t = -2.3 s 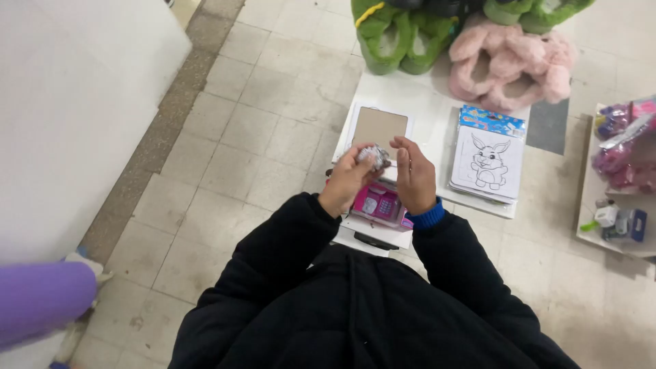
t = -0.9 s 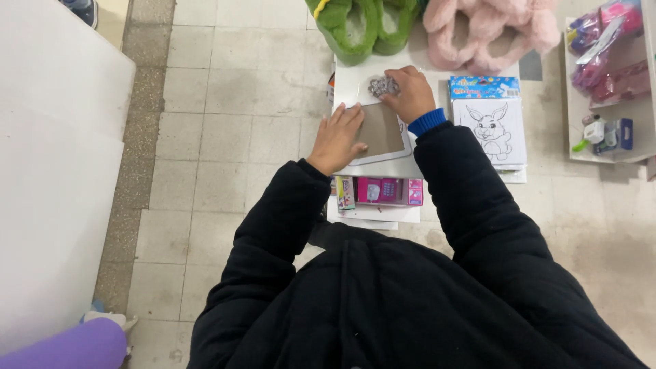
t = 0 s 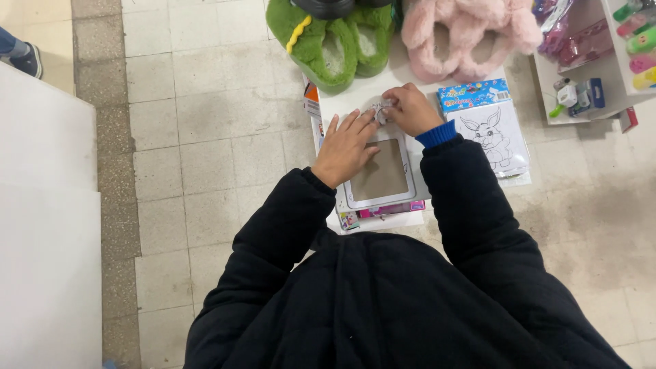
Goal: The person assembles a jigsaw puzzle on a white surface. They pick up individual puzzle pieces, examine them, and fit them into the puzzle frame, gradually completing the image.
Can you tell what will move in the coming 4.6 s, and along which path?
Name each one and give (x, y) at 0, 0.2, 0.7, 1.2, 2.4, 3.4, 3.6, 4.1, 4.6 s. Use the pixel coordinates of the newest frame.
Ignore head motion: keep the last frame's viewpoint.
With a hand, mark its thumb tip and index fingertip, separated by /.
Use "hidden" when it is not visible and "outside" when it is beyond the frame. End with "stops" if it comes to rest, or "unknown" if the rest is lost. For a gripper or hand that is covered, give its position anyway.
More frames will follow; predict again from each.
white puzzle frame with brown cardboard center: (376, 168) (375, 168) (406, 182) stops
white corner puzzle piece: hidden (386, 105) (384, 167) (384, 183) (372, 188) (385, 194) (387, 199) stops
left hand: (375, 153)/(375, 124) (373, 153)/(373, 125) (372, 167)/(370, 164) (372, 178)/(371, 175) (359, 171)/(359, 166) (378, 211)/(378, 192) (377, 212)/(379, 202) (380, 213)/(378, 207) (380, 213)/(377, 202)
right hand: (386, 110)/(385, 95) (387, 110)/(389, 99) (388, 161)/(380, 149) (384, 176)/(387, 173) (371, 186)/(373, 178) (404, 159)/(400, 139) (397, 126)/(399, 101) (412, 122)/(410, 112) (397, 122)/(402, 104)

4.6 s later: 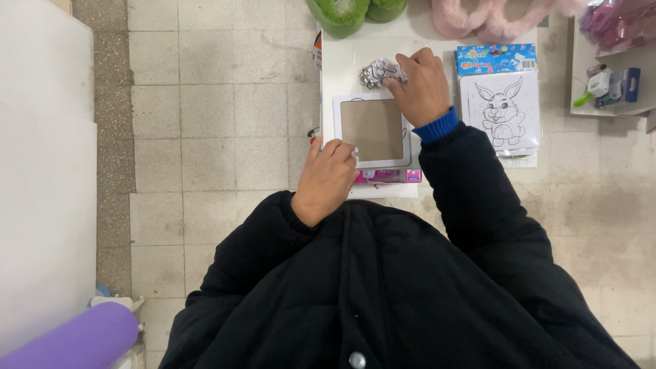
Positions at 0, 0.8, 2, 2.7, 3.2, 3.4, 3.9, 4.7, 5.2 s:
white edge puzzle piece: hidden hidden hidden hidden hidden (398, 67) (372, 138) (360, 146) (359, 146)
white puzzle piece with black lines: hidden hidden (388, 56) (391, 46) (407, 57) hidden hidden hidden hidden
left hand: (355, 174)/(354, 162) (353, 174)/(356, 159) (346, 169)/(355, 156) (342, 172)/(355, 154) (342, 172)/(355, 153) (346, 169)/(354, 153) stops
right hand: (390, 81)/(398, 61) (378, 84)/(372, 62) (389, 56)/(389, 50) (398, 39)/(399, 33) (393, 65)/(399, 51) (387, 78)/(398, 61) (378, 132)/(379, 129) (365, 146)/(367, 140) (372, 166)/(366, 148)

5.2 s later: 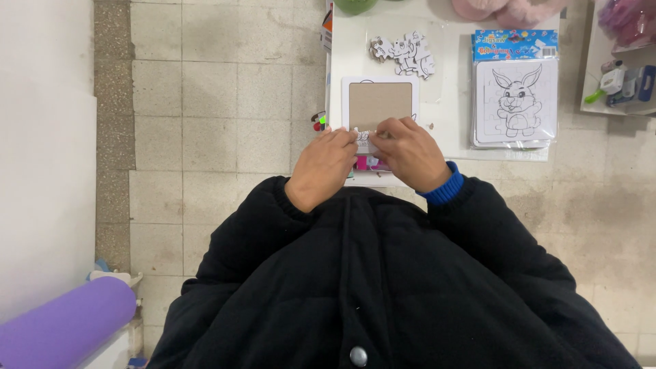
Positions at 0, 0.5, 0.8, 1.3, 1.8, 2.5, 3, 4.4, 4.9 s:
white puzzle piece with black lines: hidden hidden hidden hidden (381, 70) (381, 117) (382, 120) (386, 138) (407, 88)
left hand: (354, 160)/(354, 148) (353, 156)/(359, 137) (352, 160)/(356, 144) (351, 166)/(357, 154) (351, 168)/(354, 158) (349, 166)/(352, 153) (355, 162)/(356, 150) (349, 160)/(358, 144) (355, 159)/(370, 133)
right hand: (377, 158)/(372, 140) (378, 167)/(372, 147) (385, 171)/(379, 153) (375, 73)/(385, 55) (378, 78)/(384, 62) (381, 123)/(379, 107) (395, 129)/(386, 108) (397, 136)/(394, 128) (416, 89)/(417, 79)

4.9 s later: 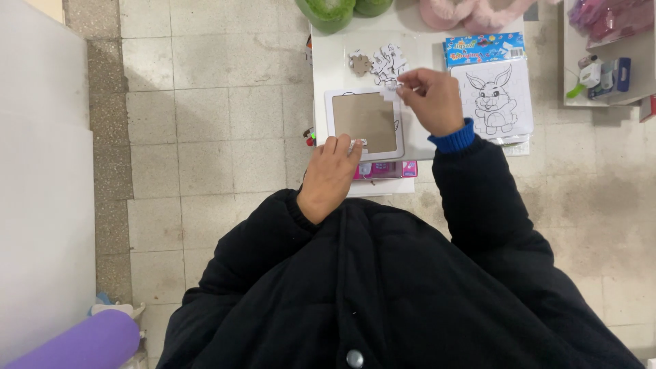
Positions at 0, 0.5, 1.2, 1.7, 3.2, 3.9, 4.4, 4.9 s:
white puzzle piece with black lines: hidden hidden hidden (390, 73) (369, 141) (362, 136) (363, 133) (374, 132)
left hand: (347, 164)/(358, 138) (349, 170)/(365, 148) (349, 168)/(363, 148) (344, 169)/(361, 147) (351, 167)/(361, 155) (348, 169)/(355, 158) (348, 169)/(356, 157) (361, 172)/(363, 144)
right hand: (400, 92)/(399, 82) (371, 75)/(375, 61) (382, 88)/(390, 70) (382, 85)/(387, 69) (377, 134)/(371, 128) (367, 134)/(361, 126) (365, 133)/(362, 124) (380, 138)/(373, 124)

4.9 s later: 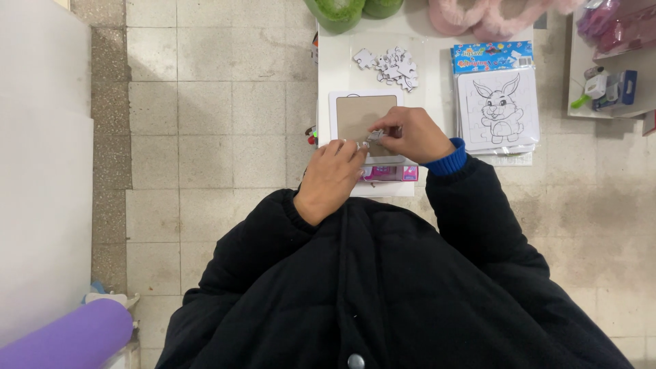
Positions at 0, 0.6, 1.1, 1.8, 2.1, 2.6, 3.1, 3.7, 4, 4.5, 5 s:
white puzzle piece with black lines: (376, 134) (367, 132) (360, 134) (360, 136) (361, 134) (361, 134) (388, 73) (377, 73) stops
white puzzle piece with black lines: hidden hidden hidden hidden hidden hidden hidden hidden hidden (397, 61) (381, 117)
left hand: (362, 173)/(365, 146) (358, 169)/(363, 149) (357, 170)/(362, 149) (354, 169)/(362, 150) stops
right hand: (383, 140)/(375, 126) (372, 130)/(372, 125) (364, 135)/(364, 125) (364, 137)/(362, 126) (371, 134)/(363, 124) (373, 132)/(365, 123) (401, 75)/(399, 66) (388, 78)/(399, 57) (388, 79)/(394, 53) (392, 61)/(400, 59) (387, 116)/(383, 108)

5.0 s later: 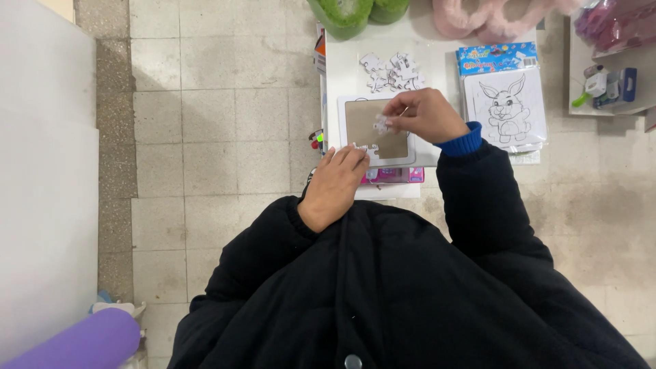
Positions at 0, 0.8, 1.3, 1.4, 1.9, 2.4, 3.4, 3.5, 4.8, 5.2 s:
white puzzle piece with black lines: (382, 124) (369, 138) (368, 140) (367, 139) (381, 128) (401, 87) (398, 80) stops
white puzzle piece with black lines: hidden hidden hidden hidden hidden hidden (423, 88) (426, 86) (368, 138) (368, 137)
right hand: (388, 123)/(384, 115) (371, 135)/(372, 129) (371, 138)/(371, 130) (371, 138)/(371, 131) (388, 128)/(384, 121) (409, 90)/(405, 80) (412, 97)/(431, 81) (415, 95)/(432, 82) (373, 138)/(373, 129) (385, 125)/(382, 118)

